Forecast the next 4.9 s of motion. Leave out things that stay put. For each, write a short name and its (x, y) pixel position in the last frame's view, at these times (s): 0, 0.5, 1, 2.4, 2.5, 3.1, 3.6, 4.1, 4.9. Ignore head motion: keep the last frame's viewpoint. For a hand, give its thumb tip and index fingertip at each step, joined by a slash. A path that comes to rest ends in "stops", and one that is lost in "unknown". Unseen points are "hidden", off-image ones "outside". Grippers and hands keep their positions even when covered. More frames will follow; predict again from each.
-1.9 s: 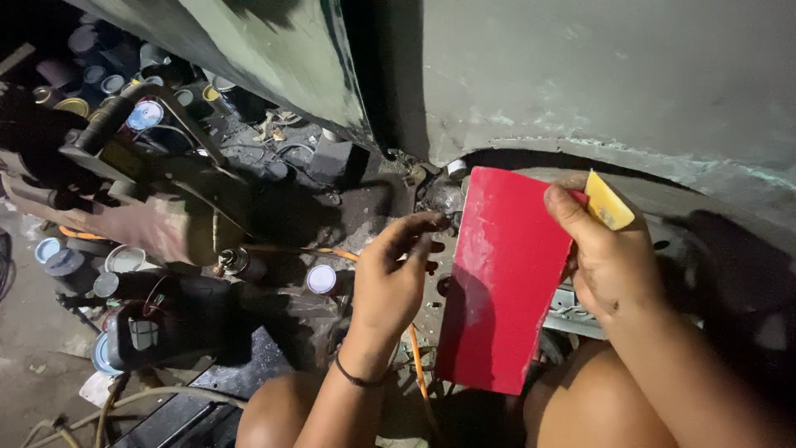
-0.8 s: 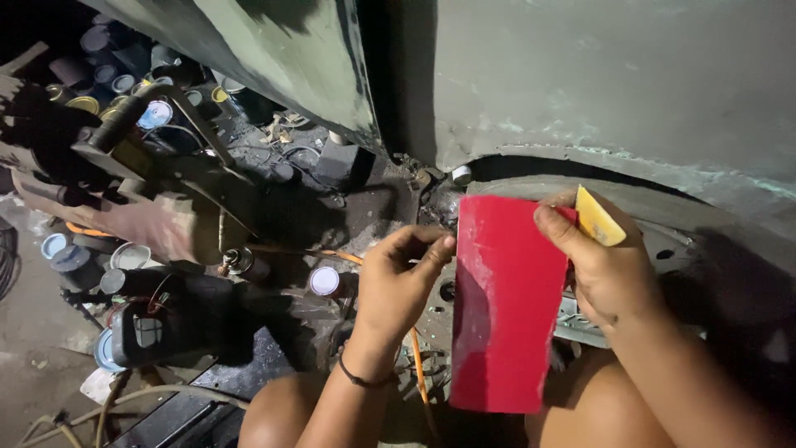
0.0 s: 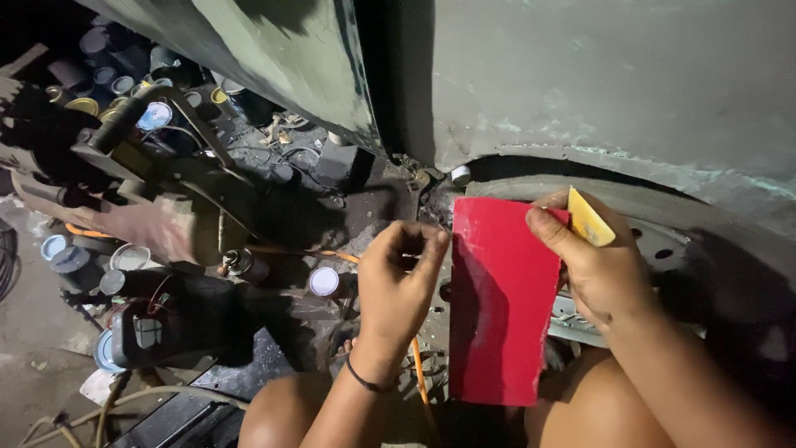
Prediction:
red rectangular plastic sheet: (504, 299) (505, 304) (478, 253) (485, 262) (481, 262) (482, 268) (461, 245) (437, 227) (441, 232)
yellow putty knife: (588, 221) (585, 223) (623, 206) (551, 239) (562, 234) (554, 234) (569, 231) (562, 232) (580, 225)
left hand: (443, 235)/(440, 244) (455, 243)/(450, 243) (435, 240)/(463, 238) (471, 301)/(473, 280) (476, 300)/(472, 267) (478, 303)/(479, 274) (457, 260)/(445, 240) (437, 234)/(423, 227) (439, 241)/(426, 228)
right hand: (535, 214)/(538, 216) (534, 218)/(541, 217) (592, 183)/(577, 178) (514, 233)/(522, 242) (522, 227)/(523, 225) (501, 243)/(523, 238) (527, 222)/(528, 212) (503, 241)/(512, 222) (530, 224)/(527, 232)

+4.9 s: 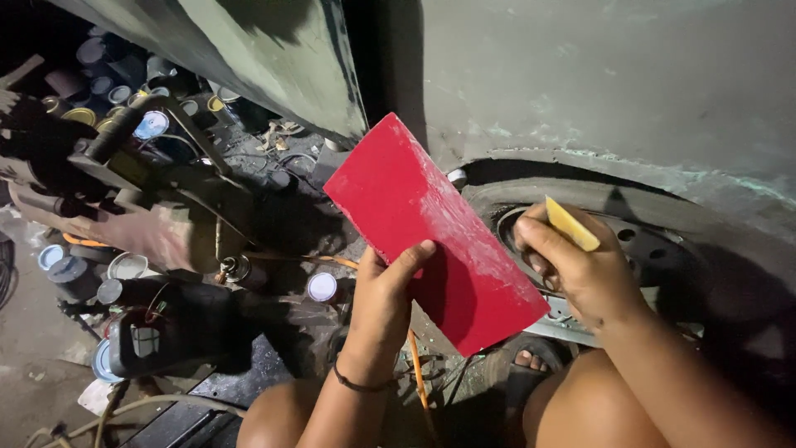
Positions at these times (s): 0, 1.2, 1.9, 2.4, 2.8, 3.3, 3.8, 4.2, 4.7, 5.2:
red rectangular plastic sheet: (434, 235) (440, 242) (474, 295) (477, 316) (450, 272) (398, 216) (392, 217) (400, 220) (407, 226) (407, 225)
yellow putty knife: (570, 227) (539, 238) (570, 222) (591, 212) (535, 237) (507, 224) (505, 250) stops
left hand: (433, 244)/(419, 232) (459, 249)/(435, 234) (488, 319)/(481, 273) (485, 344)/(491, 285) (440, 239)/(441, 244) (411, 228)/(395, 222) (410, 226)/(384, 219) (420, 231)/(397, 226) (425, 242)/(401, 237) (426, 237)/(401, 231)
right hand: (521, 226)/(519, 234) (483, 278)/(492, 226) (519, 242)/(534, 198) (544, 209)/(545, 189) (491, 277)/(498, 216) (504, 236)/(507, 205) (504, 266)/(492, 228) (501, 265)/(494, 230) (505, 268)/(491, 231) (509, 264)/(507, 227)

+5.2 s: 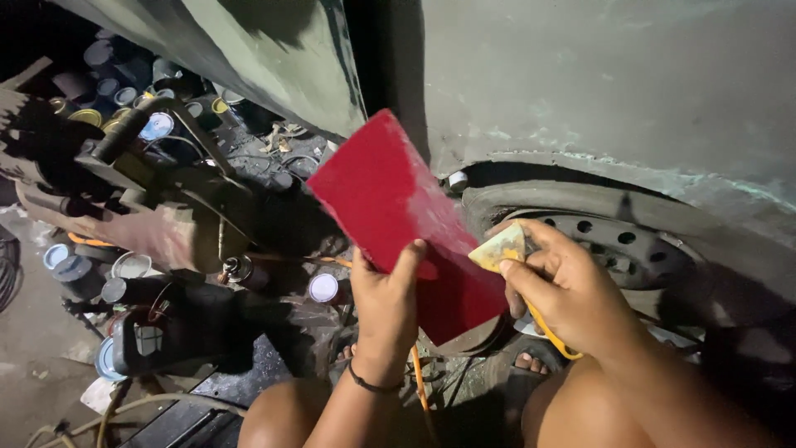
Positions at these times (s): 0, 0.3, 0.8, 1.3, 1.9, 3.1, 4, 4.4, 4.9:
red rectangular plastic sheet: (407, 227) (407, 228) (417, 232) (395, 226) (411, 230) (404, 228) (414, 229) (419, 232) (438, 237)
left hand: (425, 239)/(401, 233) (426, 243)/(404, 238) (434, 246)/(414, 239) (408, 229)/(392, 232) (388, 225)/(399, 232) (375, 225)/(395, 234) (385, 230)/(402, 242) (393, 231)/(409, 240) (425, 219)/(425, 214)
right hand: (507, 266)/(505, 229) (504, 265)/(499, 231) (503, 266)/(501, 229) (498, 268)/(492, 234) (492, 270)/(492, 236) (493, 275)/(489, 239) (494, 274)/(493, 238) (493, 272)/(493, 238) (492, 264)/(488, 229)

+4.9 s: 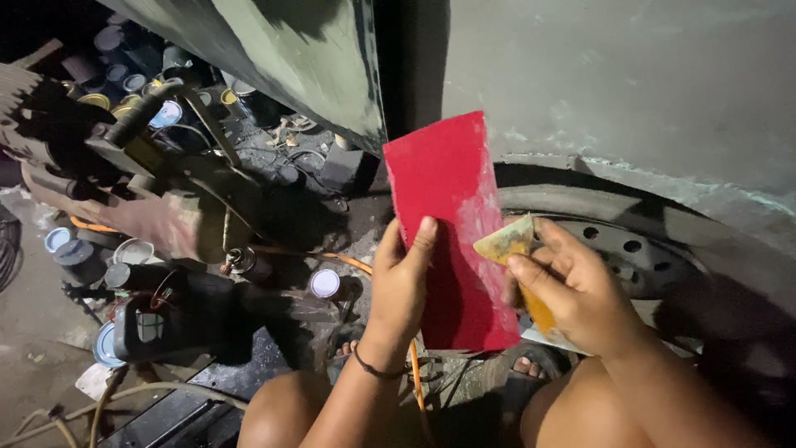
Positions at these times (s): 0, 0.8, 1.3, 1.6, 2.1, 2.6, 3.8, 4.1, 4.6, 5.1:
red rectangular plastic sheet: (453, 234) (429, 229) (430, 229) (430, 230) (431, 229) (431, 229) (403, 193) (403, 191) (392, 189) (393, 187)
yellow putty knife: (512, 246) (554, 236) (550, 248) (551, 245) (540, 258) (548, 261) (558, 212) (539, 228) stops
left hand: (441, 215)/(441, 210) (408, 216)/(411, 214) (410, 216)/(415, 214) (410, 216)/(414, 214) (413, 214)/(416, 209) (410, 220)/(413, 217) (378, 219)/(376, 206) (377, 220)/(375, 207) (370, 219)/(365, 207) (377, 224)/(371, 209)
right hand: (505, 263)/(502, 228) (518, 242)/(538, 242) (572, 205)/(531, 244) (575, 206)/(530, 249) (552, 225)/(522, 264) (564, 212)/(526, 260) (509, 258)/(541, 198) (498, 260)/(515, 214) (514, 250)/(524, 220) (502, 249)/(523, 218)

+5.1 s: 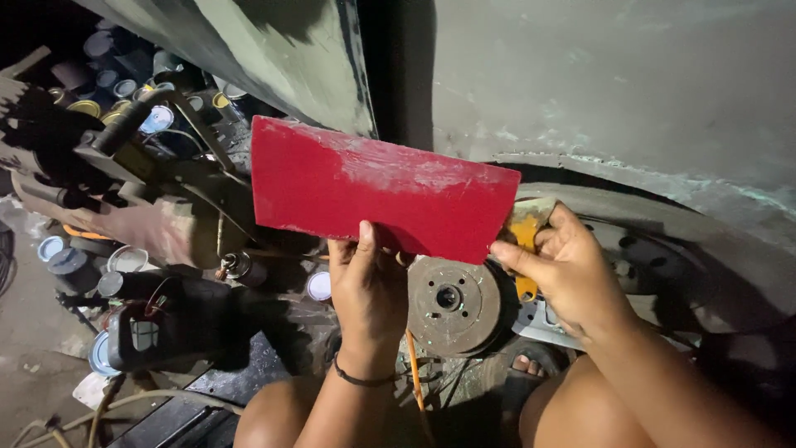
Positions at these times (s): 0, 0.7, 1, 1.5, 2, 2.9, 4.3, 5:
red rectangular plastic sheet: (382, 189) (383, 190) (385, 192) (396, 210) (416, 241) (434, 262) (467, 240) (522, 265)
yellow putty knife: (527, 224) (529, 223) (529, 219) (539, 211) (509, 253) (525, 239) (542, 230) (594, 252)
left hand: (367, 227)/(361, 212) (364, 226)/(363, 221) (363, 228)/(360, 216) (387, 215)/(363, 203) (385, 209)/(379, 204) (412, 218)/(416, 211) (448, 220)/(434, 192) (244, 346)/(246, 335)
right hand: (494, 249)/(515, 218) (500, 250)/(509, 218) (504, 247)/(515, 206) (543, 222)/(541, 202) (496, 270)/(490, 231) (490, 265)/(505, 216) (500, 239)/(519, 218) (560, 261)/(573, 244)

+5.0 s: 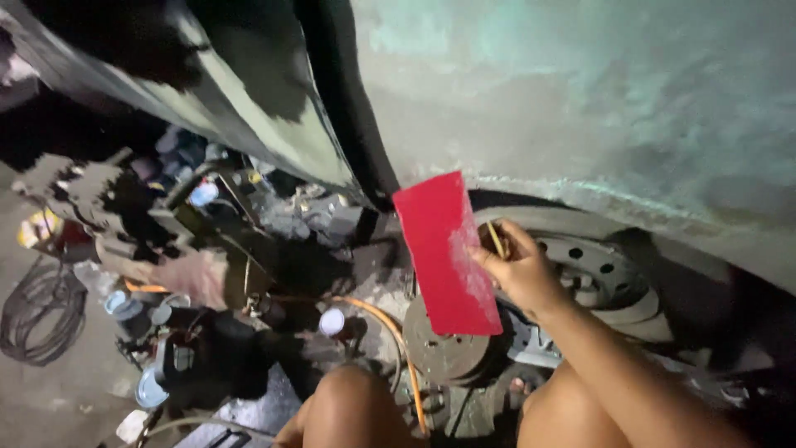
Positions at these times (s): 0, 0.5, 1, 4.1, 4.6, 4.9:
red rectangular plastic sheet: (448, 255) (433, 253) (384, 247) (350, 271) (353, 267) (354, 264)
yellow putty knife: (496, 240) (467, 236) (439, 224) hidden hidden hidden
left hand: (262, 370)/(265, 363) (266, 355)/(271, 356) (302, 244)/(316, 223) (332, 259)/(321, 233) (333, 257)/(324, 232) (335, 256)/(325, 227)
right hand: (474, 250)/(482, 237) (449, 250)/(463, 228) (416, 230)/(423, 234) unknown

